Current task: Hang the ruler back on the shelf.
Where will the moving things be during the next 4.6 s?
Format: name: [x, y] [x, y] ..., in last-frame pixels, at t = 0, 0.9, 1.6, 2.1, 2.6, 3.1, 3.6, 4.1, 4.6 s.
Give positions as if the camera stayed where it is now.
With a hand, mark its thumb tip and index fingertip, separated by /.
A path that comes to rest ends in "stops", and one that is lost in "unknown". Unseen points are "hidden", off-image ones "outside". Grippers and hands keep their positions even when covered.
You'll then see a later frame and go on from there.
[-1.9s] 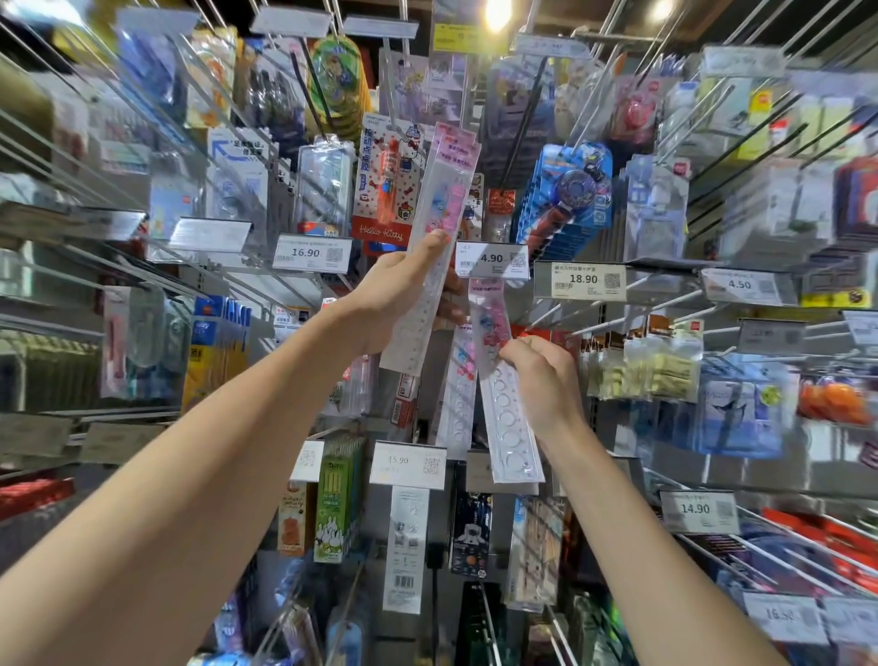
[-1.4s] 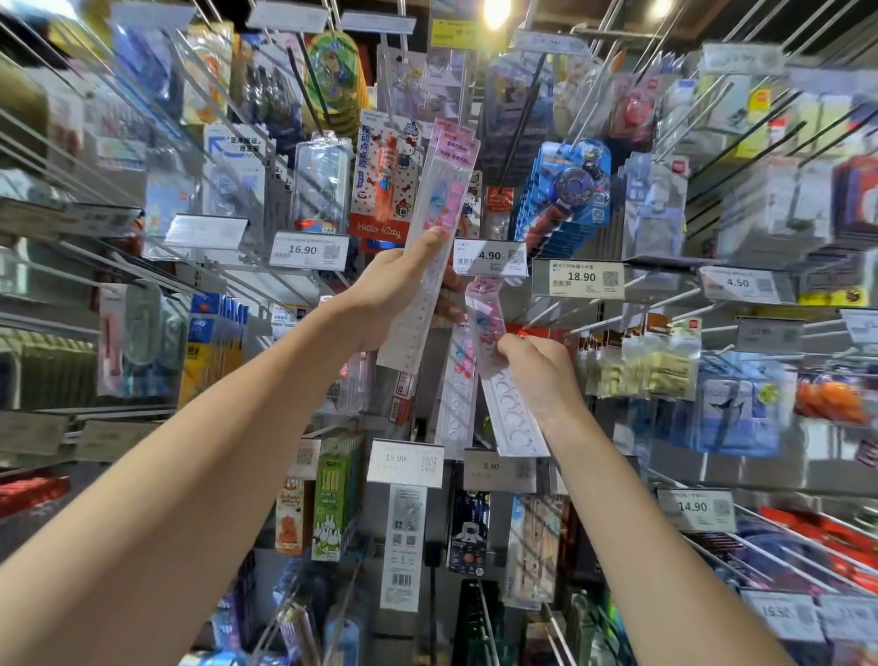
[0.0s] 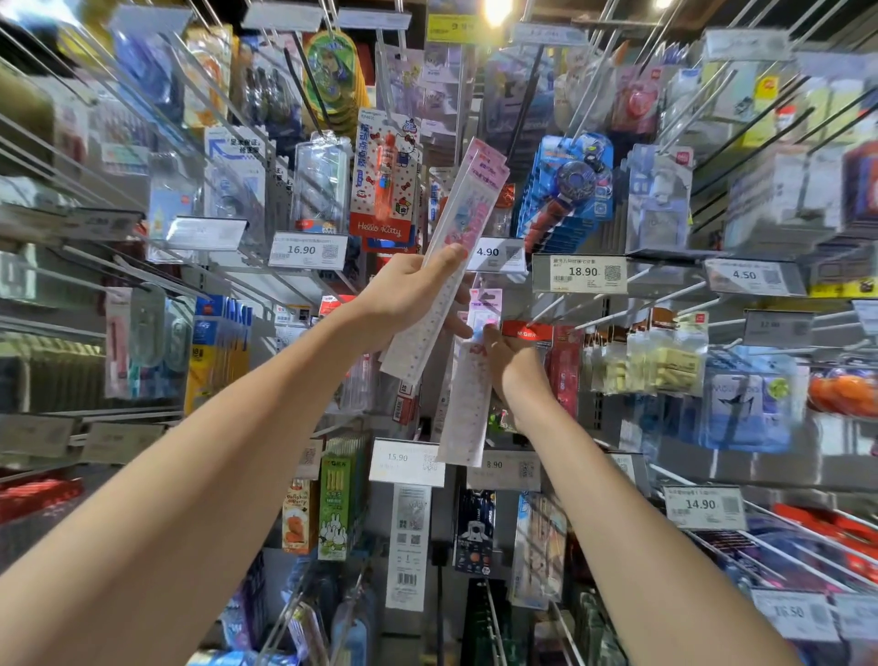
pink packaged ruler: [446, 264] [454, 279] [498, 405] [487, 385] [477, 384] [467, 383] [458, 387] stops
pink packaged ruler: hidden [441, 251] [434, 238] [425, 234] [427, 237] [436, 255] [465, 262] [500, 395] [486, 386]
pink packaged ruler: hidden hidden hidden hidden hidden [426, 262] [443, 267] [434, 252] [435, 251]
left hand: [463, 244]/[461, 295] [473, 268]/[466, 290] [456, 234]/[468, 268] [440, 219]/[446, 231] [449, 222]/[449, 234] [455, 258]/[461, 286] [484, 297]/[464, 304] [443, 236]/[461, 293] [441, 230]/[456, 295]
right hand: [486, 322]/[471, 350] [484, 361]/[484, 374] [497, 357]/[477, 353] [484, 339]/[480, 349] [479, 334]/[476, 341] [471, 344]/[481, 367] [482, 266]/[470, 296] [505, 371]/[507, 392] [492, 367]/[498, 393]

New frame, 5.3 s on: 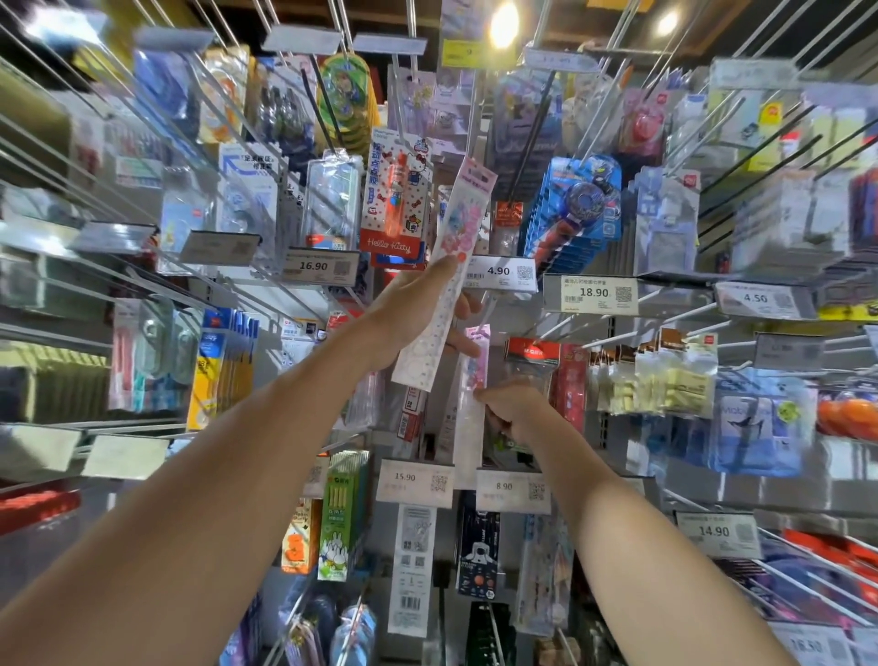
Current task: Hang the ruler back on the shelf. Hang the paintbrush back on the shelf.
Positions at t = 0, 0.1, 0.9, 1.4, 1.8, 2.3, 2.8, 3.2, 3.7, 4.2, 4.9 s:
pink packaged ruler: [444, 275] [444, 275] [481, 373] [487, 401] [488, 402] [474, 402] [460, 388] [460, 388] [460, 388] hidden hidden
4.90 price tag holder: [499, 273] [499, 273] [499, 273] [504, 255] [500, 252] [500, 253] [495, 271] [495, 271] [495, 271] hidden hidden
left hand: [456, 256]/[468, 314] [457, 257]/[468, 317] [471, 245]/[502, 292] [483, 256]/[493, 258] [479, 262]/[491, 260] [480, 262]/[490, 258] [486, 312]/[478, 327] [534, 435]/[529, 431] [730, 462]/[715, 450] unknown
right hand: [478, 395]/[485, 400] [486, 399]/[488, 404] [501, 354]/[500, 389] [506, 385]/[508, 414] [507, 381]/[504, 407] [487, 391]/[492, 387] [501, 400]/[506, 395] [570, 426]/[569, 422] [816, 450]/[808, 448] unknown

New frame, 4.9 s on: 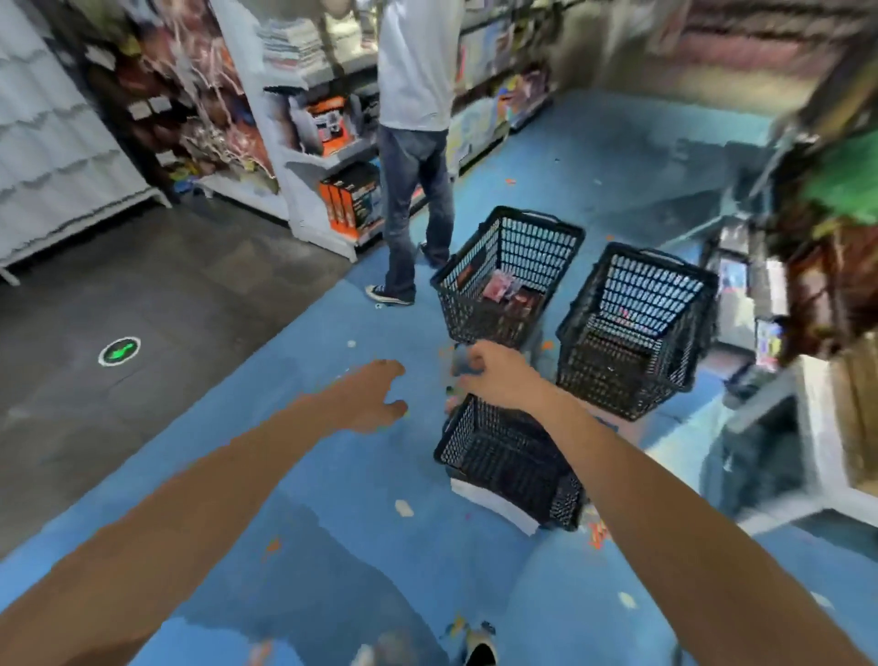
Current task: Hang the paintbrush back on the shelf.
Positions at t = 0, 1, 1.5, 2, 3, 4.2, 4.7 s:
red pack of pencils: [520, 303] [520, 303] [516, 311] [514, 309] [501, 316] [504, 312] [495, 307]
left hand: [402, 404]/[395, 367] [503, 283]/[497, 280] [513, 312]/[518, 310] [512, 310]/[509, 315] [505, 314]/[506, 319] [506, 308]/[509, 313] [502, 306]/[506, 309]
right hand: [456, 380]/[468, 365] [518, 280]/[529, 285] [516, 312]/[528, 319] [517, 309]/[521, 310] [508, 323]/[513, 325] [509, 310]/[507, 316] [501, 306]/[513, 315]

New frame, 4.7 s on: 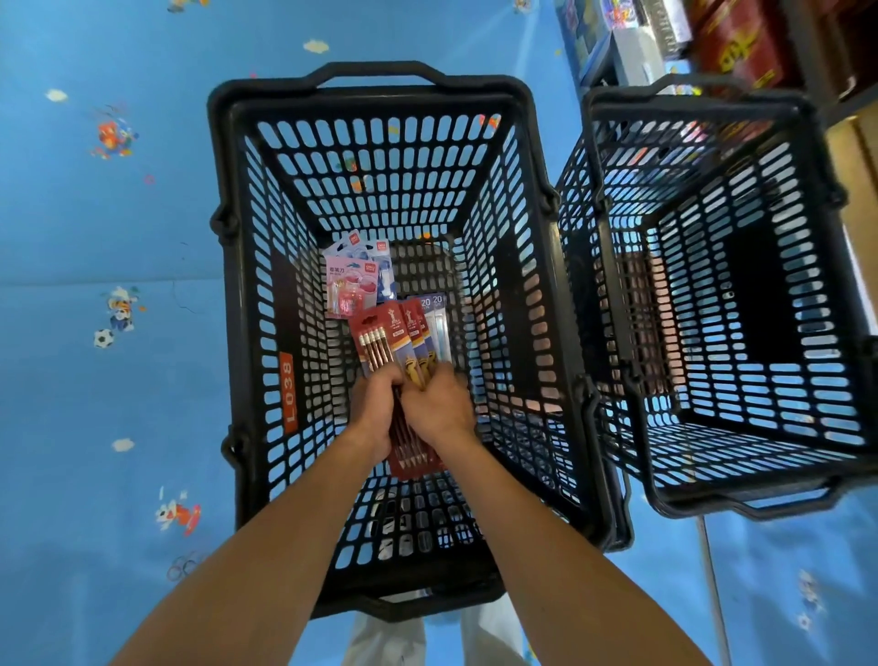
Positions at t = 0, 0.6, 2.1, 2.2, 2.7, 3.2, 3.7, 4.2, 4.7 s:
red pack of pencils: [394, 391] [450, 361] outside hidden hidden hidden hidden outside outside
red pack of pencils: [421, 364] hidden outside outside hidden hidden hidden hidden hidden
left hand: [408, 382]/[418, 379] [442, 351]/[485, 345] unknown
right hand: [406, 381]/[432, 369] [430, 374]/[478, 322] outside unknown

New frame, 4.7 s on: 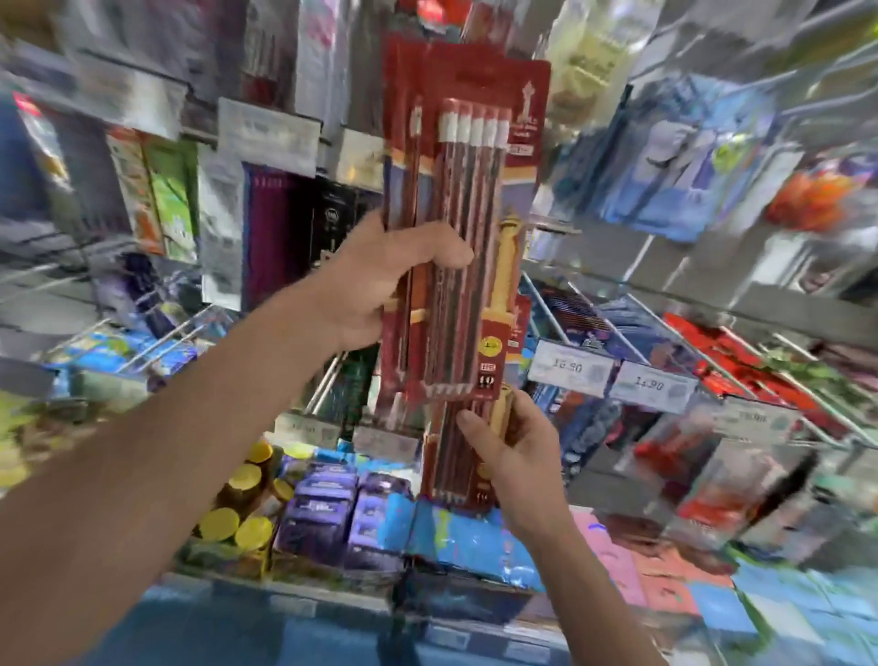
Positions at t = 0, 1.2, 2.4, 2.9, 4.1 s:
red pack of pencils: [471, 419] [485, 351] [493, 288] [493, 356] [508, 299]
red pack of pencils: [476, 227] [456, 241] [430, 237] [426, 225] [437, 234]
red pack of pencils: [407, 227] [400, 204] stops
14.90 price tag holder: [575, 191] [575, 191] hidden [551, 188] [553, 192]
left hand: [464, 264]/[466, 252] [448, 247]/[472, 232] [467, 174]/[478, 215] [468, 163]/[471, 200] [470, 185]/[473, 211]
right hand: [461, 412]/[466, 405] [486, 343]/[522, 313] [479, 311]/[492, 294] [490, 379]/[494, 390] [483, 295]/[455, 329]

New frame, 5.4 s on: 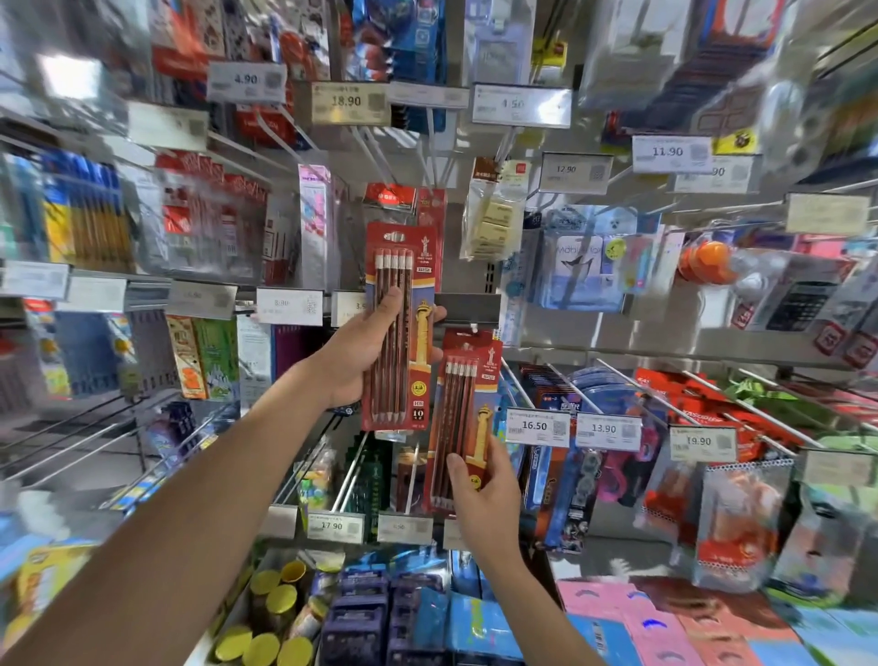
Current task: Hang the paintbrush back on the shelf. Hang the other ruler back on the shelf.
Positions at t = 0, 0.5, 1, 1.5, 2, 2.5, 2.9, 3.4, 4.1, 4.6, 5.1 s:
red pack of pencils: [462, 423] [460, 407] [465, 388] hidden hidden hidden hidden hidden hidden hidden hidden
red pack of pencils: [399, 328] [400, 328] [401, 329] [448, 406] [467, 437] [466, 425] [464, 401] [465, 387] [465, 387] hidden hidden
14.90 price tag holder: [469, 309] [467, 309] [469, 308] [471, 308] [466, 308] [465, 307] [466, 309] [468, 327] [470, 344] [470, 344] hidden
left hand: [401, 290]/[436, 310] [400, 291]/[436, 307] [409, 291]/[438, 316] [400, 287]/[437, 313] [397, 288]/[433, 307] [395, 287]/[433, 307] [402, 291]/[432, 305] [426, 351]/[436, 347] [384, 543]/[380, 517] unknown
right hand: [453, 454]/[465, 430] [460, 424]/[487, 405] [443, 402]/[426, 439] [448, 463]/[452, 456] [466, 488]/[471, 483] [466, 469]/[468, 462] [466, 434]/[479, 434] [463, 484]/[472, 487] [435, 529]/[435, 505] outside unknown

